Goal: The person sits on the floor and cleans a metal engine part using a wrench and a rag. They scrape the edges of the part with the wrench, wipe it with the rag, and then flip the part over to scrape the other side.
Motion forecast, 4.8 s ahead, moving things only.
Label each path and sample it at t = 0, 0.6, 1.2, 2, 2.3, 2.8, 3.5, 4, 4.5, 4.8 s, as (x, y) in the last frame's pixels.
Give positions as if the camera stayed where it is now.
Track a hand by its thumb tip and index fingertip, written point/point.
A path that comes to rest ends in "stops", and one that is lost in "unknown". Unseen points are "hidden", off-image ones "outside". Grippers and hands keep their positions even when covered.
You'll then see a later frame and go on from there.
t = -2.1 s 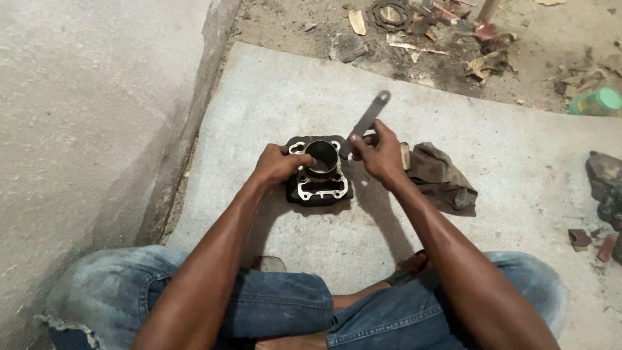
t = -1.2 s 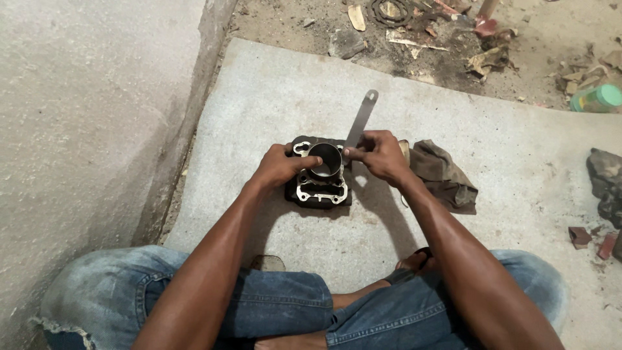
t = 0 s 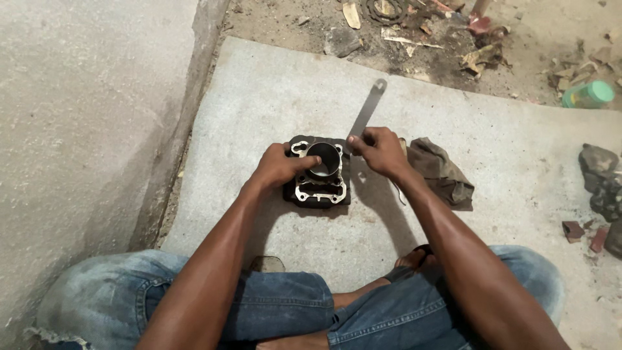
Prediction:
flat metal scraper blade: (366, 114) (360, 116) (362, 115) (360, 121) (359, 136) (363, 137) (367, 138) (365, 145) (362, 148) (370, 141)
left hand: (317, 164)/(304, 160) (317, 164)/(306, 160) (319, 162)/(307, 158) (319, 164)/(301, 158) (318, 164)/(303, 159) (316, 162)/(304, 158) (315, 157)/(288, 135) (314, 156)/(282, 131) (313, 158)/(287, 134) (313, 158)/(289, 134)
right hand: (350, 140)/(354, 150) (340, 143)/(345, 152) (345, 142)/(344, 146) (343, 153)/(354, 162) (345, 164)/(348, 171) (342, 166)/(356, 174) (343, 163)/(346, 174) (340, 168)/(345, 177) (336, 174)/(341, 179) (344, 166)/(351, 178)

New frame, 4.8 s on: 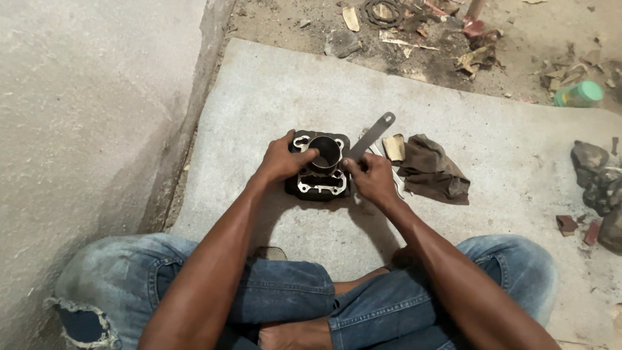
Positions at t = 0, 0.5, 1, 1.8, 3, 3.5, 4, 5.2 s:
black engine cylinder block: (319, 166) (319, 167) (318, 167) (297, 153) (306, 165) stops
flat metal scraper blade: (370, 137) (363, 138) (358, 145) (375, 135) (355, 119) (354, 125) (354, 127) (358, 149)
left hand: (316, 154)/(292, 132) (318, 155)/(293, 133) (316, 155)/(292, 133) (299, 151)/(278, 162) (294, 145)/(278, 162) (300, 146)/(281, 156) (300, 145)/(281, 155) (297, 141)/(280, 140)
right hand: (346, 162)/(352, 173) (344, 167)/(355, 175) (342, 174)/(349, 180) (351, 156)/(351, 160) (338, 148)/(343, 149) (341, 158)/(347, 155) (339, 161)/(344, 160) (332, 172)/(335, 175)

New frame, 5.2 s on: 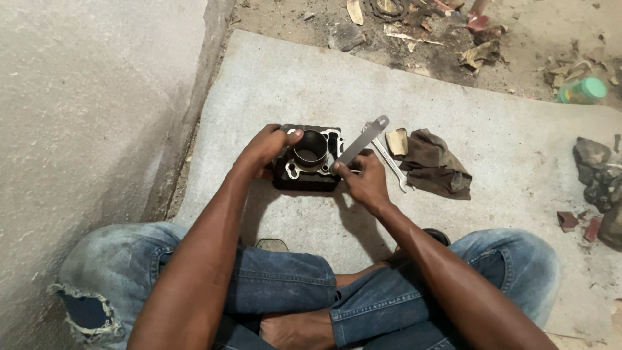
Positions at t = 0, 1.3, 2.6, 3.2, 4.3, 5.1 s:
flat metal scraper blade: (362, 143) (358, 133) (356, 115) (352, 117) (348, 117) (351, 112)
right hand: (335, 166)/(338, 169) (336, 160)/(341, 164) (334, 143)/(338, 145) (334, 148)/(339, 147) (334, 147)/(350, 122) (331, 142)/(332, 145)

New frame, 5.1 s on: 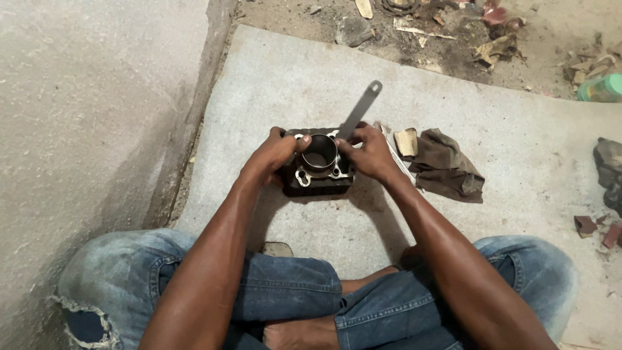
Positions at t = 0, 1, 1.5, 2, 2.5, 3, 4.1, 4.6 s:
black engine cylinder block: (318, 162) (326, 166) (326, 171) (326, 171) (325, 169) (326, 168) (323, 175) (321, 176)
flat metal scraper blade: (359, 113) (391, 122) (365, 119) (375, 127) (381, 127) (381, 140) (384, 148) (383, 179)
left hand: (306, 139)/(285, 138) (318, 148)/(279, 160) (323, 152)/(308, 160) (322, 150)/(299, 148) (320, 149)/(300, 146) (322, 151)/(302, 139) (316, 161)/(282, 165) (317, 162)/(286, 166)
right hand: (337, 143)/(339, 145) (359, 148)/(364, 149) (348, 146)/(358, 152) (352, 156)/(369, 165) (354, 154)/(362, 160) (353, 165)/(355, 165) (357, 168)/(358, 174) (347, 183)/(348, 187)

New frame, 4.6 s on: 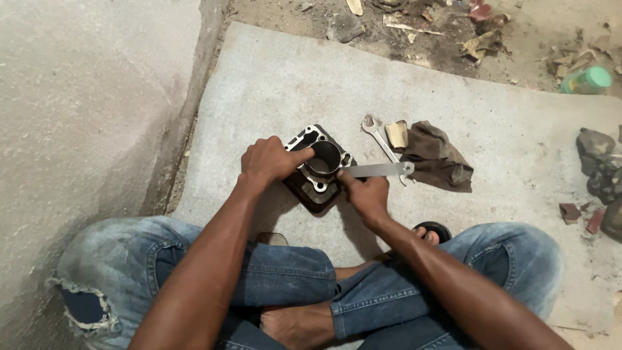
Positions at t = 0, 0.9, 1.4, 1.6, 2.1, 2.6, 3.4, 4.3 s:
flat metal scraper blade: (377, 170) (379, 146) (371, 135) (367, 133) (367, 132) (375, 115) (357, 127) (357, 127)
dirty brown rag: (436, 157) (436, 157) (436, 157) (436, 157) (436, 157) (436, 157) (428, 154) (360, 158)
right hand: (342, 175)/(344, 179) (347, 162)/(349, 163) (348, 158)/(347, 161) (345, 158)/(346, 163) (347, 159)/(348, 168) (354, 141)/(356, 146) (429, 157)/(442, 148) (373, 161)/(363, 159)

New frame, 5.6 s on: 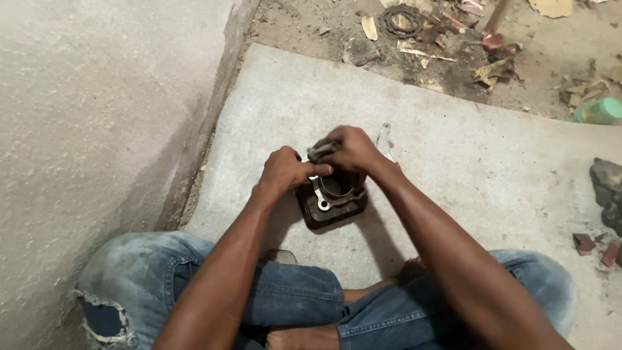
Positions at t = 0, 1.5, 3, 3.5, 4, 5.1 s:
dirty brown rag: (328, 153) (345, 133) (379, 170) (335, 150) (334, 151) (359, 167)
right hand: (325, 159)/(321, 146) (346, 138)/(345, 131) (378, 170)/(374, 163) (347, 165)/(341, 157) (347, 164)/(345, 155) (352, 166)/(353, 158)

